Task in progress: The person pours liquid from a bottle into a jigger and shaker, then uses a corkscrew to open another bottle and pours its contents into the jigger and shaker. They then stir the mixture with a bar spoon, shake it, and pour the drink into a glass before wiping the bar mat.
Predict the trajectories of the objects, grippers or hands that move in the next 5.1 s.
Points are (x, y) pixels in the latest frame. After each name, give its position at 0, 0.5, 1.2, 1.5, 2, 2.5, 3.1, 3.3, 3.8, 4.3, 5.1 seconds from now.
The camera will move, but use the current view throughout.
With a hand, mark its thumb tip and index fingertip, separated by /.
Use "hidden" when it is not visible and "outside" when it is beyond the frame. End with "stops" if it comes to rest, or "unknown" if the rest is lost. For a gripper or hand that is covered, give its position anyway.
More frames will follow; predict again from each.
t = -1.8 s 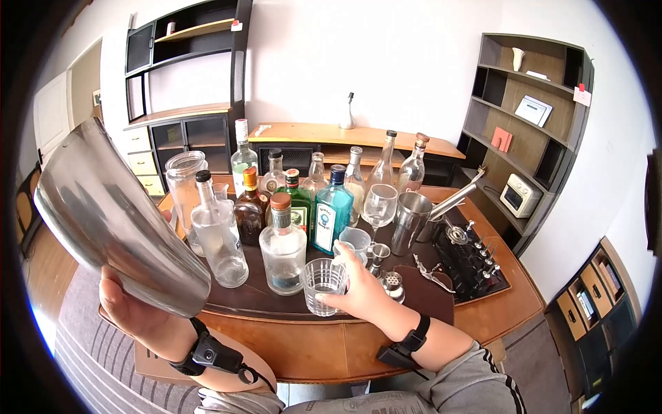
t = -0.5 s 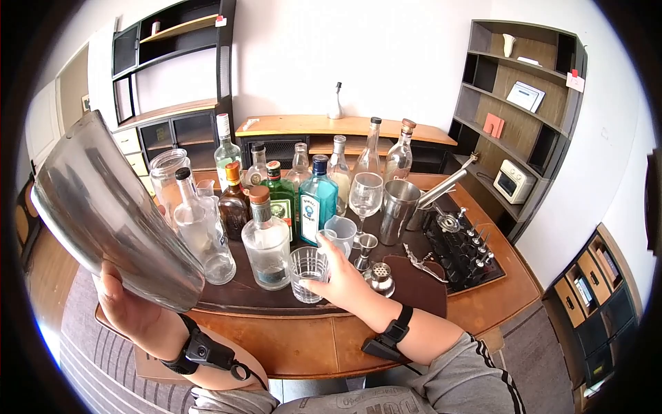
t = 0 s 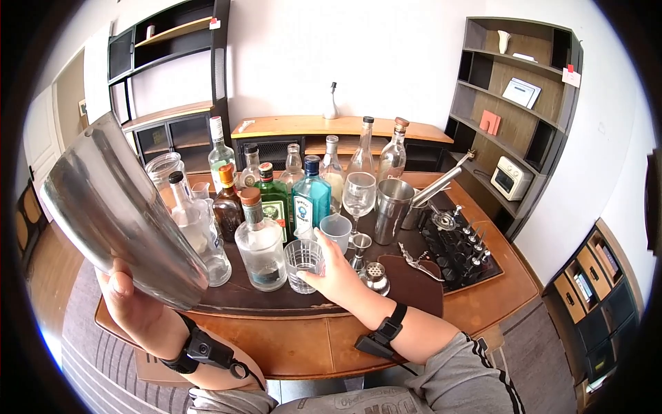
steel cocktail shaker body: (124, 215) (143, 210) (201, 193) (319, 201) (396, 243) (397, 257) (406, 262) (406, 256) (399, 246) (397, 230) (391, 234)
steel shaker strainer lid: (373, 277) (373, 277) (373, 277) (370, 282) (418, 240) (426, 238) (433, 239) (430, 234) (412, 204) (409, 198) (394, 203)
left hand: (109, 275)/(113, 218) (138, 265)/(130, 204) (200, 240)/(175, 178) (337, 240)/(277, 162) (383, 288)/(373, 212) (383, 296)/(379, 230) (394, 300)/(388, 233) (395, 295)/(385, 230) (395, 287)/(371, 217) (385, 305)/(385, 277) (384, 338)/(394, 319)
right hand: (303, 274)/(317, 229) (312, 270)/(324, 229) (384, 263)/(387, 243) (366, 286)/(371, 257) (419, 236)/(417, 226) (437, 232)/(427, 220) (441, 237)/(436, 214) (446, 237)/(440, 207) (387, 268)/(395, 230) (385, 242)/(410, 215) (377, 247)/(403, 215)

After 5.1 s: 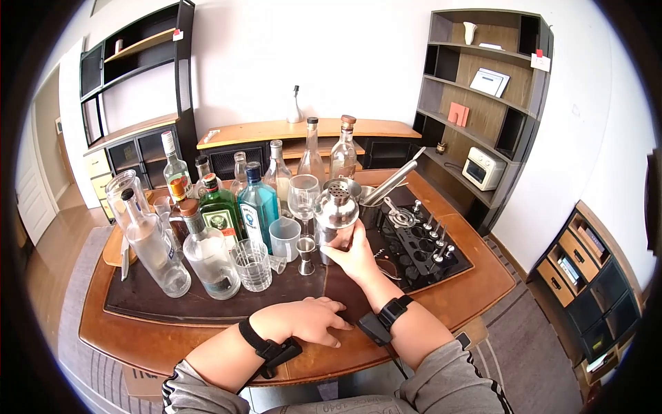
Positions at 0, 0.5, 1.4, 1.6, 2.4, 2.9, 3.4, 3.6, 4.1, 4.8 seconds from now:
metal corkscrew: (384, 264) (384, 264) (384, 264) (384, 264) (355, 267) (372, 266) (344, 284) (324, 266) stops
brown leather mat: (346, 293) (341, 299) (336, 316) (335, 316) (333, 332) (332, 338) stops
left hand: (336, 344)/(348, 324) (340, 350)/(345, 337) (339, 361)/(329, 358) (338, 360)/(332, 357) (338, 356)/(352, 337) (341, 318)/(352, 297) (336, 289)/(341, 262) (326, 271)/(326, 265) (324, 265)/(326, 265) (325, 264)/(327, 268)
right hand: (323, 250)/(351, 215) (327, 248)/(354, 214) (323, 253)/(345, 218) (343, 251)/(352, 228) (374, 264)/(367, 262) (379, 250)/(373, 253) (358, 255)/(350, 257) (352, 260)/(342, 255) (349, 259)/(349, 251) (346, 260)/(347, 251)

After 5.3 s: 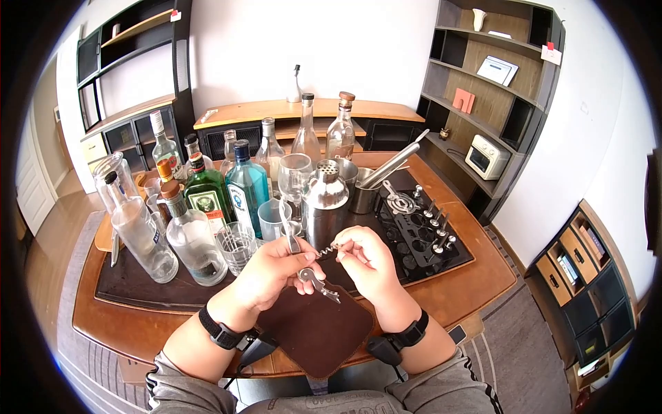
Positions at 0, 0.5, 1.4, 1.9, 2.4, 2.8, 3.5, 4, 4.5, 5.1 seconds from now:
metal corkscrew: (302, 262) (302, 258) (294, 275) (424, 152) (419, 186) (420, 191) (414, 195) stops
brown leather mat: (318, 328) (318, 328) (318, 328) (318, 328) (318, 328) (318, 328) (318, 328) (318, 328) (307, 302) (372, 231)
left hand: (310, 252)/(315, 258) (309, 251)/(311, 253) (297, 285)/(299, 267) (185, 233)/(186, 205) (158, 228)/(161, 203) (158, 223)/(162, 202) (166, 223)/(169, 203) (151, 219)/(157, 201) (125, 238)/(128, 214) (106, 248)/(112, 225)
right hand: (339, 254)/(338, 243) (338, 249)/(339, 235) (314, 283)/(318, 274) (434, 169)/(444, 179) (427, 190)/(439, 187) (426, 201)/(437, 199) (421, 199)/(424, 198) (345, 292)/(344, 272) (313, 320)/(309, 310) (378, 239)/(379, 235)

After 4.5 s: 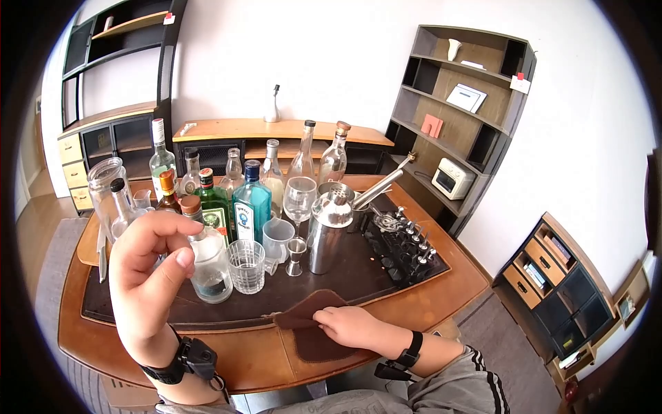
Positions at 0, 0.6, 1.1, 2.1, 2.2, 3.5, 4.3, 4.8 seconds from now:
brown leather mat: (310, 314) (361, 247) (362, 258) (355, 248) (355, 250) (359, 246) (354, 261) (349, 271)
left hand: (186, 254)/(191, 228) (169, 266)/(174, 240) (192, 252)/(196, 226) (196, 244)/(201, 221) (199, 242)/(204, 219) (216, 241)/(220, 220) (228, 238)/(234, 220) (292, 263)/(295, 249)
right hand: (325, 327)/(320, 319) (370, 254)/(369, 250) (373, 258)/(372, 253) (363, 244)/(362, 240) (362, 242)/(360, 238) (371, 241)/(372, 239) (374, 259)/(377, 262) (372, 266)/(364, 260)

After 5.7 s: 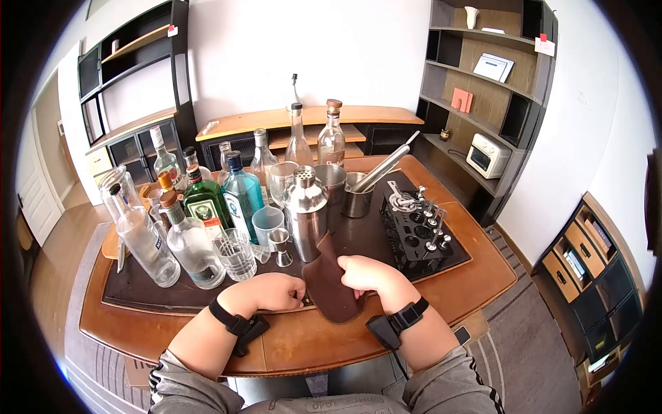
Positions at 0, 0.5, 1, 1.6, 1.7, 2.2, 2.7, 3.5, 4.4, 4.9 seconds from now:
brown leather mat: (331, 282) (347, 248) (344, 247) (348, 242) stops
left hand: (301, 307)/(297, 300) (301, 303)/(294, 297) (330, 300)/(323, 296) (340, 296)/(319, 296) (339, 297)/(319, 297) (326, 300)/(322, 299) (324, 315)/(314, 314) (325, 304)/(322, 302) (325, 312)/(331, 306) (321, 314)/(323, 308)
right hand: (350, 278)/(343, 277) (356, 247)/(347, 235) (354, 246)/(349, 239) (357, 241)/(351, 232) stops

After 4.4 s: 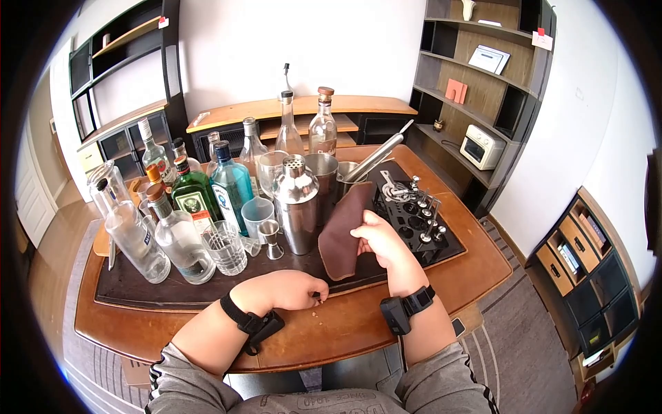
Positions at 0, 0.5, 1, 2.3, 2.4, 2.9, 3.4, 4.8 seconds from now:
left hand: (318, 307)/(323, 299) (313, 308)/(316, 302) (312, 312)/(311, 305) (321, 314)/(315, 310) (321, 314)/(315, 311) (325, 322)/(311, 313) (324, 326)/(312, 315) (229, 248)/(227, 267)

